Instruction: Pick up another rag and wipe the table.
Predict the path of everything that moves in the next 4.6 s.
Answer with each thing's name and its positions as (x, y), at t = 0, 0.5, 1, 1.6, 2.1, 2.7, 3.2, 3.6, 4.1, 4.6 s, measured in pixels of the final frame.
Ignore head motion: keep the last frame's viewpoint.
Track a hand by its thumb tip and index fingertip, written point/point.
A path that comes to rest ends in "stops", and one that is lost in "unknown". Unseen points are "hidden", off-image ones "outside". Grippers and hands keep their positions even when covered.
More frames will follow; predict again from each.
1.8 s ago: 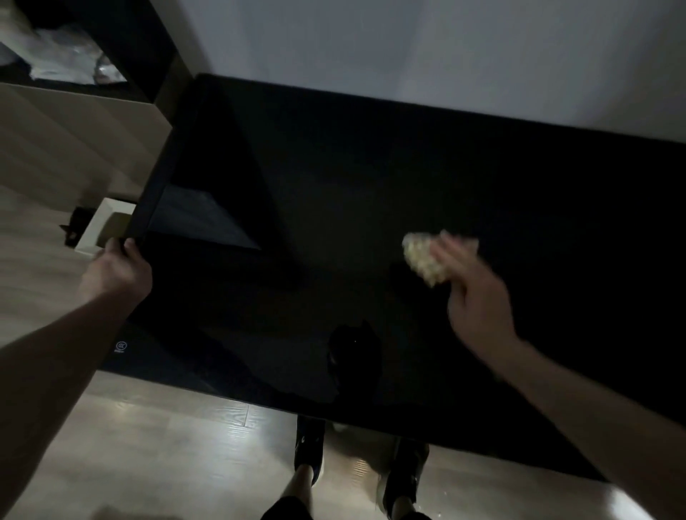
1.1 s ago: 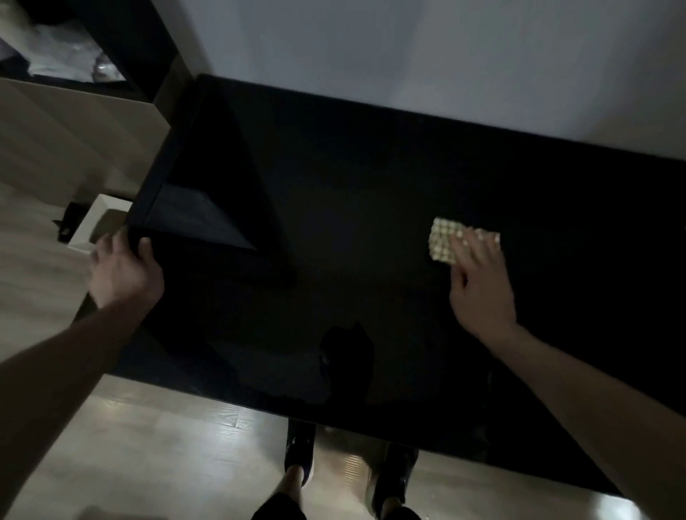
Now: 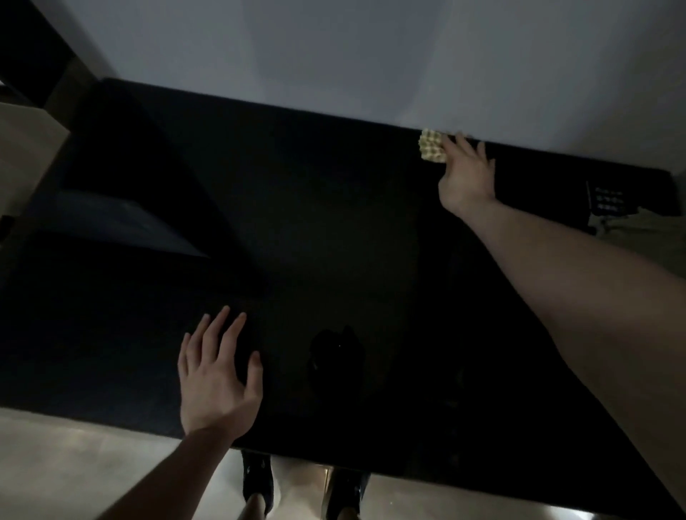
yellow checkered rag: (436, 146) (377, 270) (403, 364) (482, 165) (463, 346) (501, 242) (531, 186) (555, 357) (543, 286) (552, 265)
right hand: (453, 174)/(446, 137) (387, 293)/(379, 266) (432, 386)/(407, 359) (486, 180)/(492, 155) (478, 371)/(465, 335) (525, 260)/(517, 229) (540, 207)/(539, 183) (560, 386)/(555, 350) (575, 306)/(558, 275) (572, 285)/(560, 254)

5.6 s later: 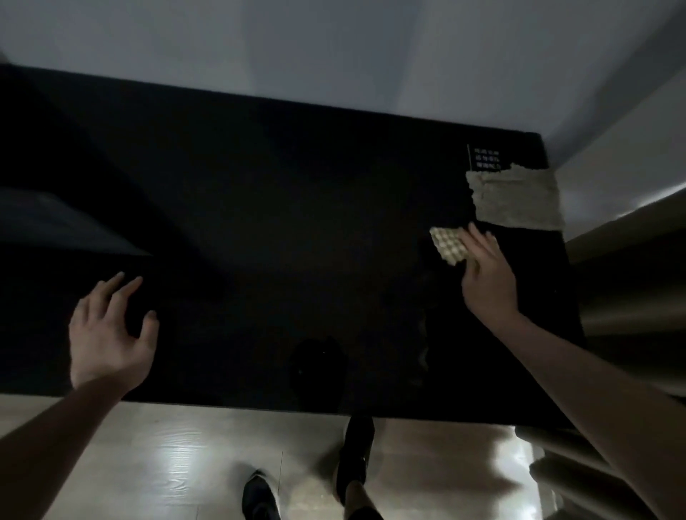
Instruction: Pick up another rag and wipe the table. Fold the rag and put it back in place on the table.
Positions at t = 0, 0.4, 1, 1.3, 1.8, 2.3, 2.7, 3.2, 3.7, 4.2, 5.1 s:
yellow checkered rag: (451, 244) (388, 272) (382, 387) (383, 402) (441, 408) (493, 436) (508, 384) (580, 257) (584, 200) (544, 127) (522, 133)
left hand: (152, 314)/(137, 280) (153, 313)/(137, 278) (151, 316)/(135, 283) (164, 322)/(146, 295) (331, 475)/(325, 439) (493, 427)/(488, 411) (500, 359)/(501, 358) (544, 241)/(543, 246) (564, 190)/(558, 184) (527, 116)/(519, 119) (519, 166)/(508, 140)
right hand: (473, 262)/(461, 233) (393, 290)/(384, 260) (384, 413)/(382, 370) (397, 422)/(383, 385) (460, 433)/(450, 391) (500, 465)/(507, 406) (573, 386)/(541, 322) (602, 266)/(615, 251) (610, 199)/(625, 183) (567, 135)/(562, 123) (532, 172)/(531, 149)

